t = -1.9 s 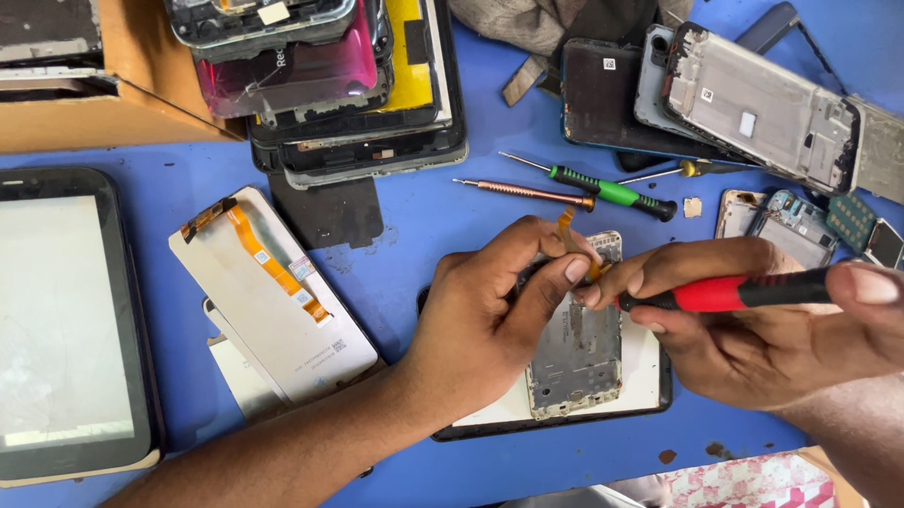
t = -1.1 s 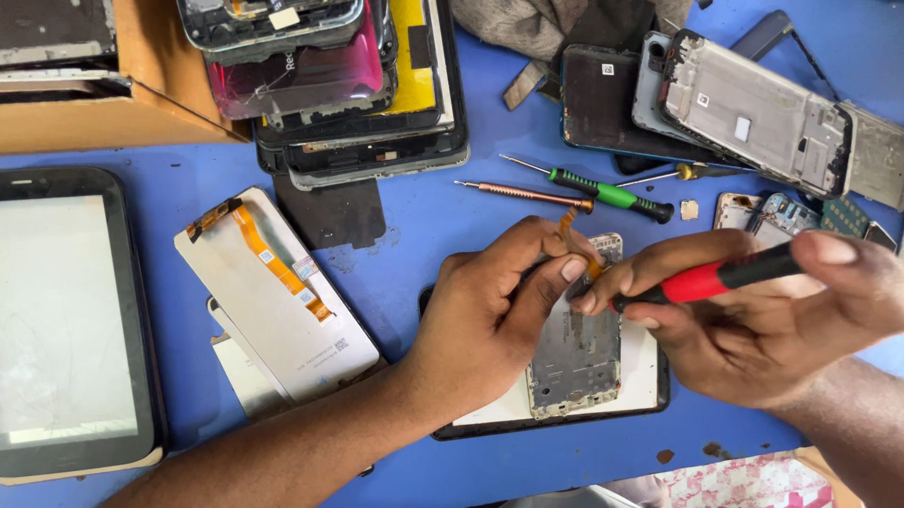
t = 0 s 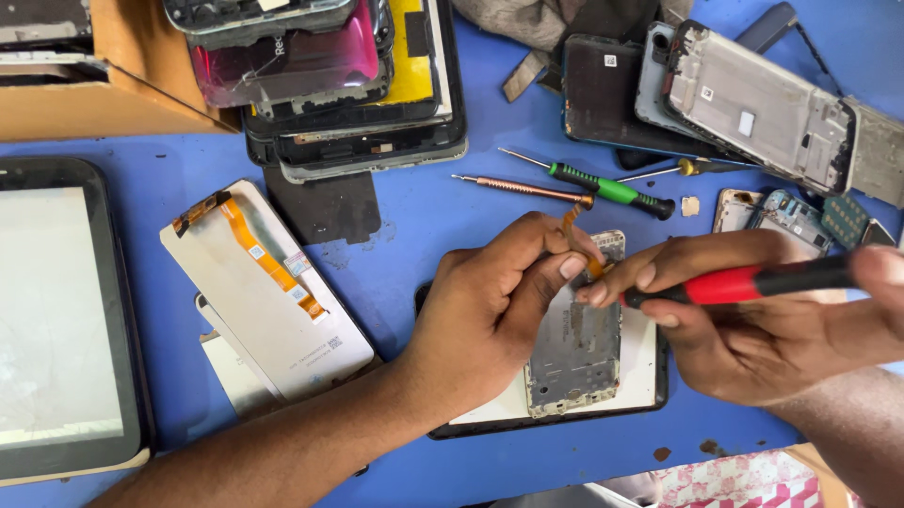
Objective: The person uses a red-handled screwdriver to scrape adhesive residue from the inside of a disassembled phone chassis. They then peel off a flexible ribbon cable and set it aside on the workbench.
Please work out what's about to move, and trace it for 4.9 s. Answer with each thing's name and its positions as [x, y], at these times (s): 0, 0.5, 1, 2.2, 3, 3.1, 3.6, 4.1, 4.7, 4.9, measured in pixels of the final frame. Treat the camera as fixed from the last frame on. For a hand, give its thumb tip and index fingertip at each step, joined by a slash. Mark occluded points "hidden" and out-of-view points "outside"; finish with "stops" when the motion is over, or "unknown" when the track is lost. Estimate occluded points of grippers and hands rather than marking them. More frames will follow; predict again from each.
red and black screwdriver: [723, 286] [714, 295] [685, 284] [702, 282] [702, 281] [699, 283] [692, 286] [691, 289] [701, 291] [702, 286]
right hand: [662, 302]/[669, 276] [660, 295]/[620, 282] [643, 305]/[649, 282] [661, 302]/[652, 283] [679, 300]/[656, 279] [675, 294]/[664, 266] [679, 305]/[644, 280] [757, 303]/[645, 299] [712, 296]/[628, 286] [680, 308]/[637, 278]

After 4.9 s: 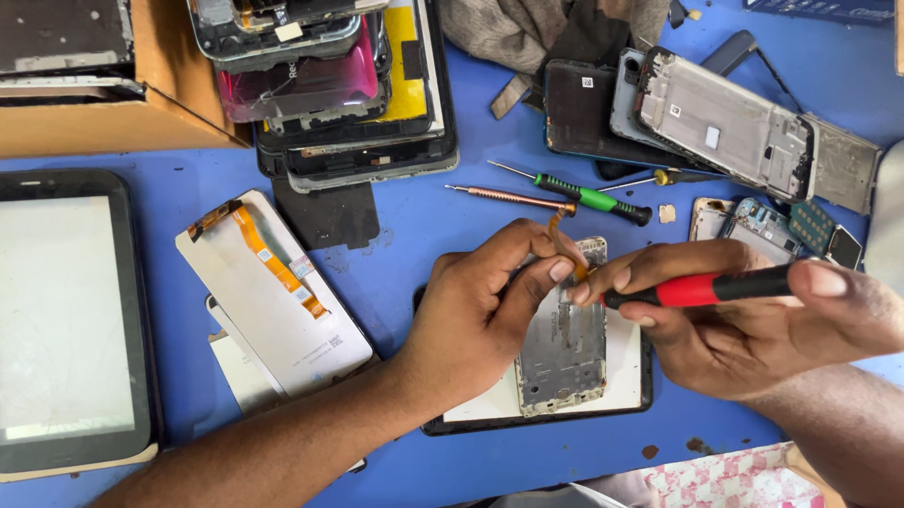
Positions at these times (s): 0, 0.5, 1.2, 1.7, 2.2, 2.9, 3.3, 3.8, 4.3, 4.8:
red and black screwdriver: [688, 291] [675, 296] [674, 290] [680, 294] [682, 298] [662, 310] [674, 299] [670, 290] stops
right hand: [669, 311]/[629, 283] [696, 321]/[632, 292] [660, 296]/[653, 273] [744, 291]/[654, 321] [733, 304]/[622, 294] [695, 312]/[628, 302] [666, 309]/[647, 295] [649, 296]/[750, 252] [637, 296]/[735, 231] [634, 298]/[680, 247]

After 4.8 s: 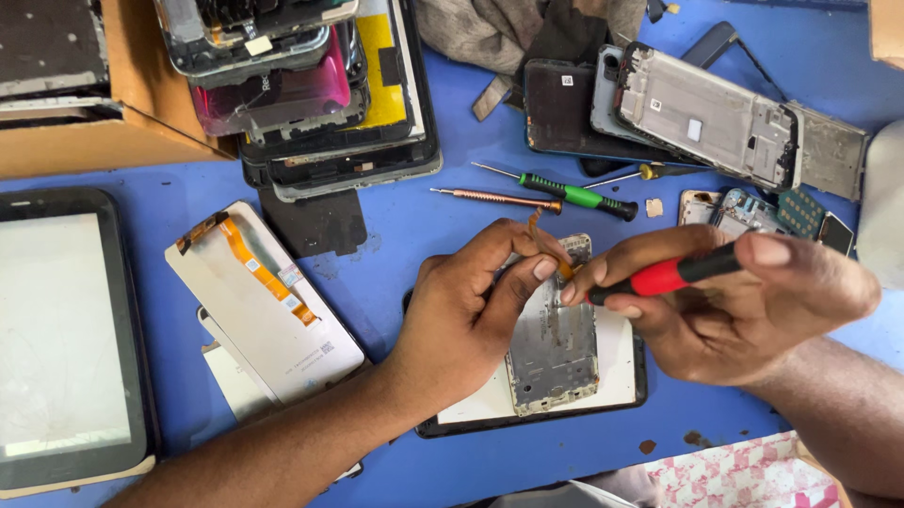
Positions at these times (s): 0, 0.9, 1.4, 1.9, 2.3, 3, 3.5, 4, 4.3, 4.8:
red and black screwdriver: [658, 278] [635, 286] [624, 288] [653, 270] [650, 276] [656, 273] [648, 283] [649, 286] [658, 278] [657, 282]
right hand: [620, 291]/[660, 239] [611, 291]/[699, 198] [605, 302]/[689, 202] [616, 285]/[698, 201] [620, 283]/[718, 219] [628, 280]/[742, 197] [635, 295]/[666, 235] [614, 292]/[651, 238] [635, 292]/[650, 246] [623, 289]/[622, 264]

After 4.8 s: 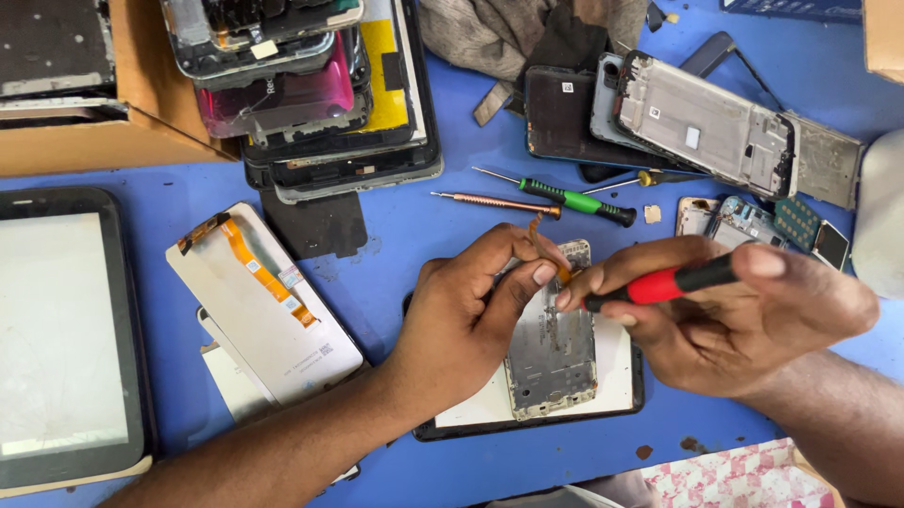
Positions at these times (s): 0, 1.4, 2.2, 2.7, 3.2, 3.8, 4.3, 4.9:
red and black screwdriver: [654, 286] [648, 291] [812, 248] [797, 401] [699, 364] [737, 302] [743, 282] [728, 289]
grey phone chassis with orange ribbon cable: [549, 333] [551, 332] [558, 326] [517, 286] [487, 257] [555, 353] [572, 342] [571, 342]
right hand: [620, 294]/[619, 269] [623, 290]/[731, 219] [709, 254]/[760, 206] [757, 412]/[868, 370] [662, 386]/[763, 336] [667, 317]/[829, 271] [666, 293]/[840, 257] [661, 293]/[837, 262]

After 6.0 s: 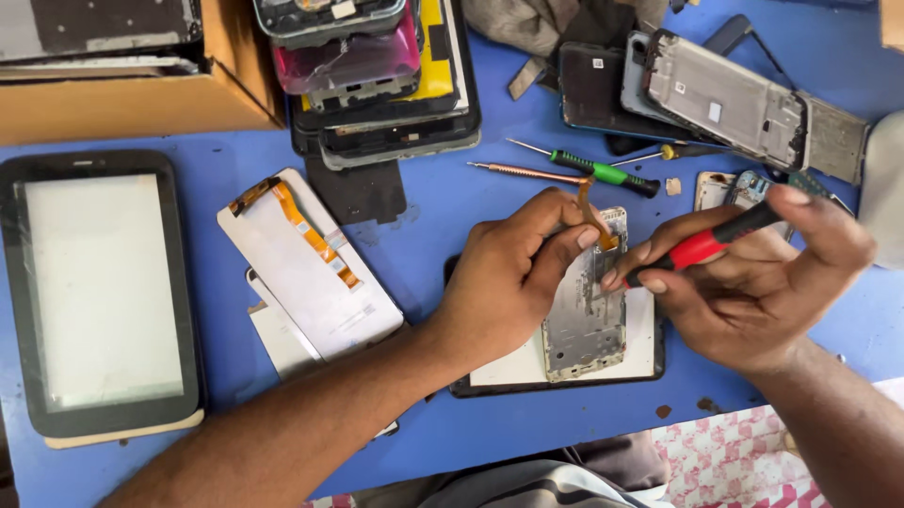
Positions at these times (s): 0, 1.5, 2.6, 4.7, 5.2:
red and black screwdriver: [695, 248] [716, 253] [857, 202] hidden hidden
right hand: [656, 257]/[787, 189] [675, 261]/[815, 210] [819, 221]/outside unknown

